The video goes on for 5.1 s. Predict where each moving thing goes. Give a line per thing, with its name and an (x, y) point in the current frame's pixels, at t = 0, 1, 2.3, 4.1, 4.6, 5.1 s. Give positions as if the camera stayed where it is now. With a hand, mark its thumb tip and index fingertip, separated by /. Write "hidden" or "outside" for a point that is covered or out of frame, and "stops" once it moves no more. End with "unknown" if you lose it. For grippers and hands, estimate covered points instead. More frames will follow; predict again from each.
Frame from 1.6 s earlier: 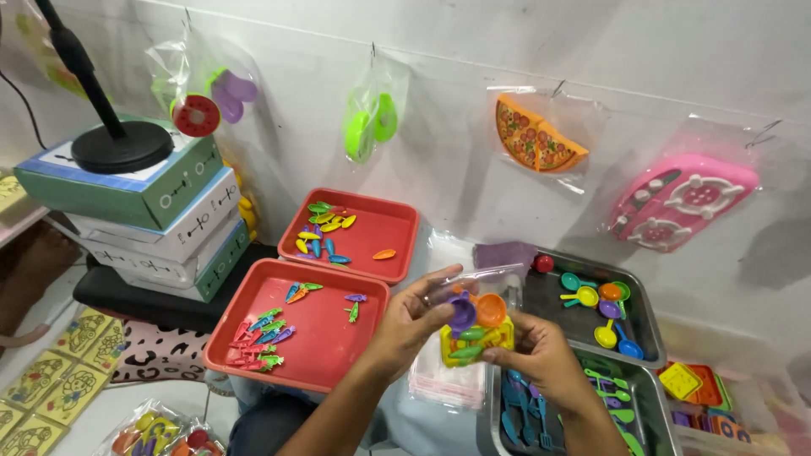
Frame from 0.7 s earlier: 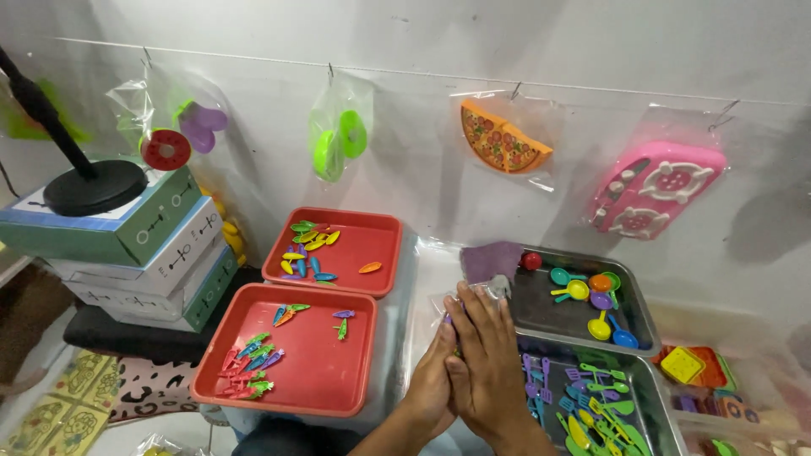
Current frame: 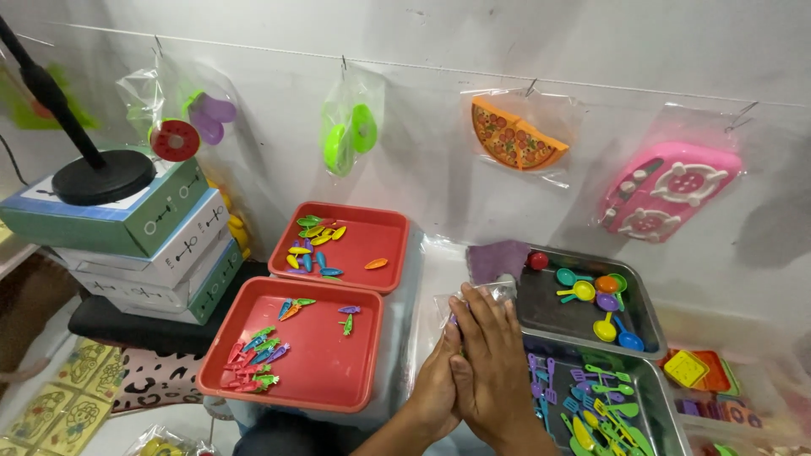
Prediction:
clear plastic bag of colorful toy kitchenware: (459, 317) (197, 381) outside hidden hidden hidden
orange toy stove with blue burners: (740, 413) hidden hidden hidden outside outside
left hand: (453, 323)/(474, 309) (207, 454)/(200, 390) outside unknown
right hand: (452, 352)/(452, 300) (454, 390)/(442, 323) outside outside outside outside

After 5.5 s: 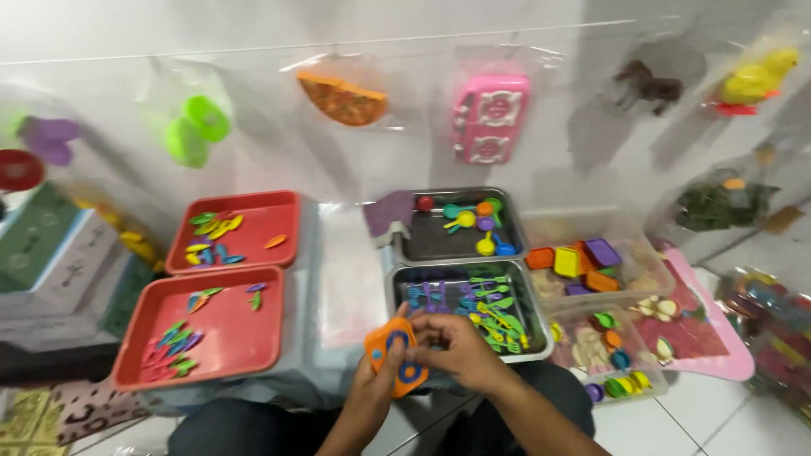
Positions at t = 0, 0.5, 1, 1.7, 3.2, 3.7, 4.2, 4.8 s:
orange toy stove with blue burners: (397, 356) (300, 301) (309, 307) (323, 315) stops
purple and white cloth: (389, 215) (374, 241) (378, 253) (379, 301) (385, 328) (370, 336) (369, 334) (371, 295)
left hand: (398, 348)/(401, 314) (305, 278)/(309, 269) (344, 306)/(330, 287) (360, 310)/(388, 308) (353, 307)/(361, 334) (339, 295)/(334, 331) (330, 299)/(335, 325) (379, 345)/(394, 328)
right hand: (414, 347)/(408, 330) (391, 272)/(377, 242) (392, 251)/(400, 242) (381, 321)/(379, 299) (412, 314)/(411, 306) (390, 310)/(383, 305) (381, 317)/(374, 323) (409, 309)/(388, 303)

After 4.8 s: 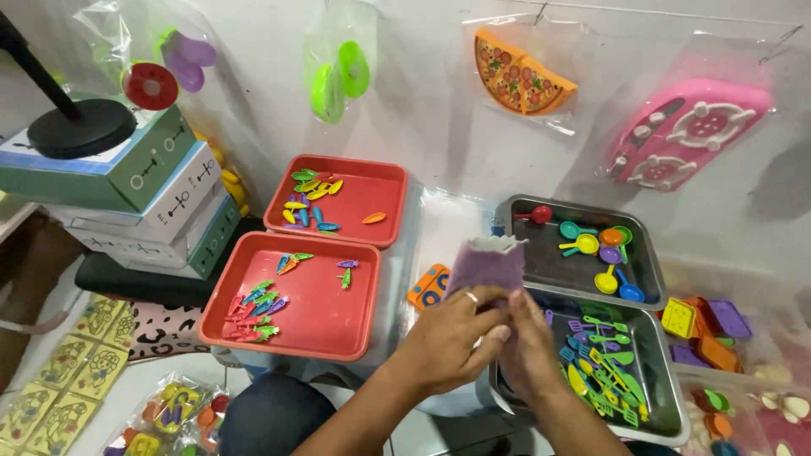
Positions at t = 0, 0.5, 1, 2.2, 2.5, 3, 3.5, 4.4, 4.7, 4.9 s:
orange toy stove with blue burners: (430, 288) (444, 282) (457, 282) (442, 276) (447, 275) (455, 291) (462, 306) (461, 304) (464, 304) (454, 301)
purple and white cloth: (488, 274) (569, 268) (550, 266) (467, 308) (472, 310) (486, 284) (495, 289) (497, 304) (502, 299) (493, 318)
left hand: (497, 329)/(514, 314) (450, 308)/(433, 265) (470, 308)/(452, 277) (407, 274)/(452, 256) (418, 273)/(461, 254) (472, 291)/(475, 327) (468, 284)/(485, 282) (447, 270)/(475, 279) (455, 272)/(480, 282) (452, 272)/(479, 276)
right hand: (522, 297)/(497, 286) (593, 253)/(596, 249) (546, 278)/(555, 263) (473, 343)/(452, 309) (463, 340)/(450, 312) (490, 329)/(481, 287) (512, 321)/(493, 281) (505, 341)/(486, 301) (507, 331)/(493, 291) (501, 332)/(488, 298)

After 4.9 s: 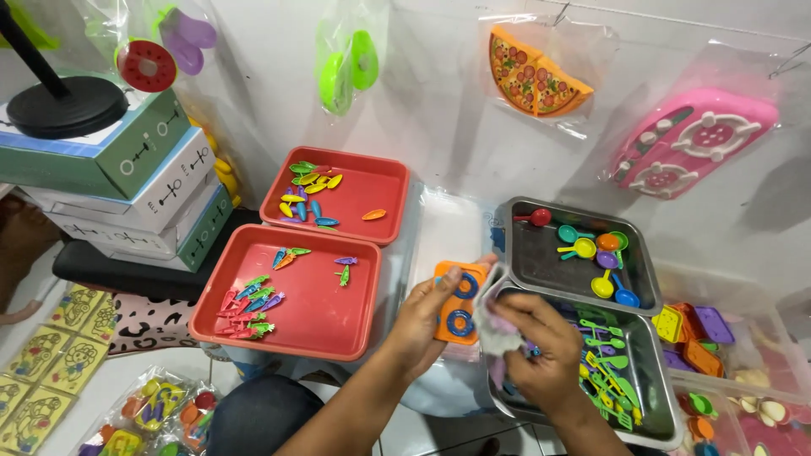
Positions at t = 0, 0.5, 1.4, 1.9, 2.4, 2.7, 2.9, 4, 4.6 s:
orange toy stove with blue burners: (459, 304) (446, 294) (423, 287) (463, 278) (469, 301) (454, 283) (455, 293) (469, 300) (479, 298)
purple and white cloth: (497, 322) (485, 343) (456, 347) (482, 319) (496, 297) (472, 313) (478, 304) (491, 306) (501, 309)
left hand: (457, 275)/(483, 279) (433, 260)/(467, 253) (397, 281)/(417, 245) (455, 317)/(482, 257) (459, 283)/(483, 261) (431, 273)/(467, 250) (429, 274)/(465, 251) (450, 287)/(492, 264) (471, 289)/(500, 271)
right hand: (504, 337)/(493, 302) (485, 359)/(475, 323) (445, 375)/(448, 340) (482, 351)/(479, 312) (498, 328)/(496, 299) (480, 344)/(465, 306) (483, 337)/(467, 300) (500, 332)/(489, 294) (503, 324)/(495, 292)

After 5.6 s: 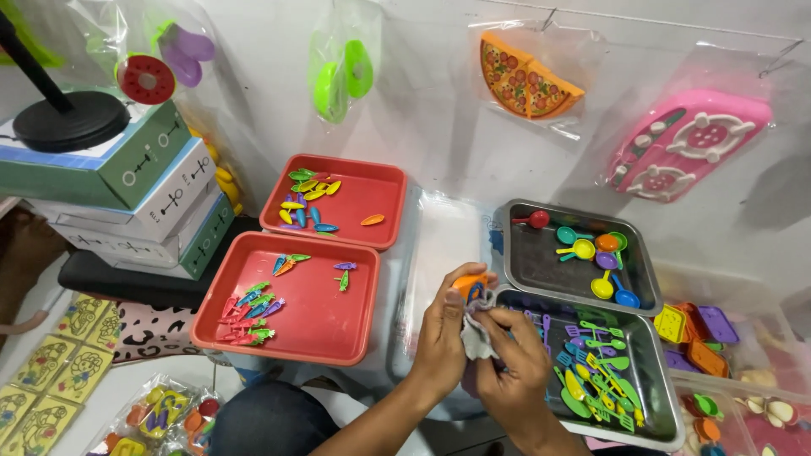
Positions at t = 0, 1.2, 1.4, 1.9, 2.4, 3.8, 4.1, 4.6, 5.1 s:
orange toy stove with blue burners: (473, 293) (462, 304) (468, 296) (476, 303) (483, 322) (435, 295) (452, 299) (461, 296) (467, 299)
purple and white cloth: (478, 332) (490, 319) (481, 332) (496, 313) (498, 304) (530, 311) (497, 331) (475, 331) (489, 329)
left hand: (454, 290)/(484, 267) (429, 278)/(478, 254) (437, 280)/(483, 258) (464, 294)/(502, 273) (461, 296)/(495, 301) (423, 278)/(449, 247) (432, 267)/(461, 254) (441, 280)/(482, 265) (452, 287)/(484, 264)
right hand: (480, 344)/(473, 315) (485, 341)/(481, 312) (483, 346)/(477, 321) (496, 336)/(489, 303) (496, 335)/(489, 293) (531, 305)/(531, 292) (488, 339)/(494, 312) (477, 356)/(463, 313) (481, 345)/(470, 309)

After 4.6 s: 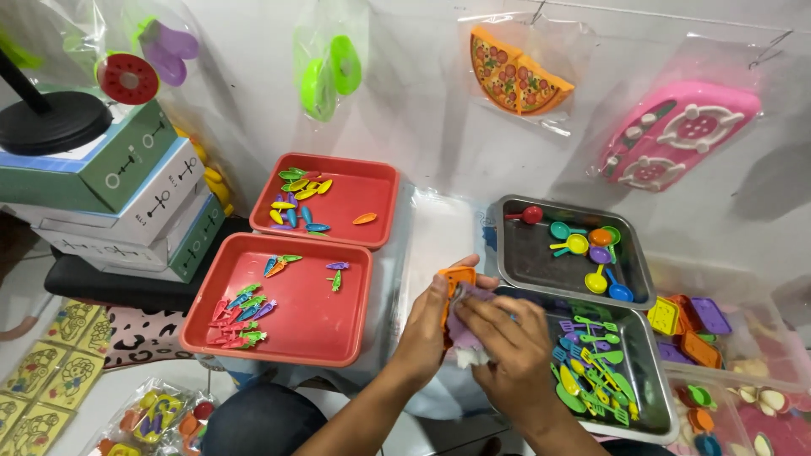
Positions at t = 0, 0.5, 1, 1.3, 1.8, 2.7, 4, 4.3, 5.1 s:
orange toy stove with blue burners: (455, 291) (461, 294) (465, 286) (471, 287) (462, 302) (447, 285) (449, 296) (454, 298) (456, 292)
purple and white cloth: (469, 327) (483, 325) (472, 333) (473, 332) (516, 321) (462, 344) (483, 312) (478, 314) (468, 326)
left hand: (434, 275)/(475, 259) (445, 283)/(477, 259) (441, 288)/(482, 259) (445, 282)/(485, 263) (437, 276)/(471, 249) (421, 273)/(455, 236) (425, 265)/(464, 250) (429, 268)/(470, 253) (433, 269)/(472, 258)
right hand: (471, 351)/(457, 309) (475, 340)/(464, 305) (465, 341)/(457, 303) (468, 351)/(458, 308) (509, 322)/(507, 299) (466, 370)/(450, 331) (485, 338)/(467, 300) (481, 342)/(462, 302) (477, 353)/(461, 314)

